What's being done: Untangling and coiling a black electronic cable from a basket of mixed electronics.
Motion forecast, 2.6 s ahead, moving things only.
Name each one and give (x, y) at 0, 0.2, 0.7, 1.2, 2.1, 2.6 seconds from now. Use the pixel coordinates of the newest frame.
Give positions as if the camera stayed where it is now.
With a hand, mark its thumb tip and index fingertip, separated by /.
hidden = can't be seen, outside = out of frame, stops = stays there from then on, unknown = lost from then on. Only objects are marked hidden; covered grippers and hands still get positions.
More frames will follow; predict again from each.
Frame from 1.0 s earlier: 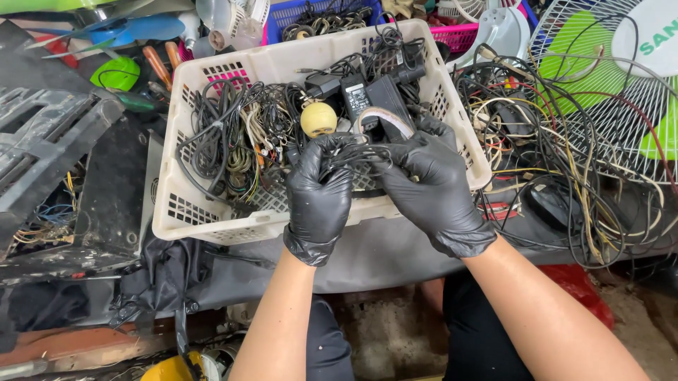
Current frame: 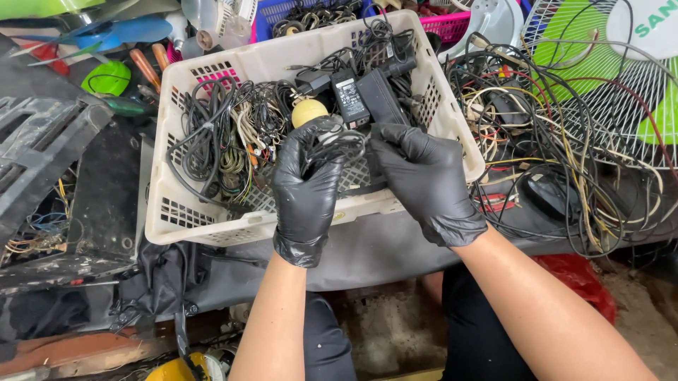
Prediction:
coiled black cable: (337, 146) (314, 143) (338, 140) (352, 139) (359, 140) (369, 136)
left hand: (351, 139)/(331, 119) (296, 152)/(303, 154) (326, 154)/(304, 131) (338, 145)/(340, 148) (352, 154)/(346, 141) (358, 156)/(356, 145)
right hand: (372, 142)/(374, 132) (364, 152)/(366, 141) (346, 167)/(351, 163) (355, 156)/(359, 152) (368, 149)/(372, 149) (372, 145)/(375, 150)

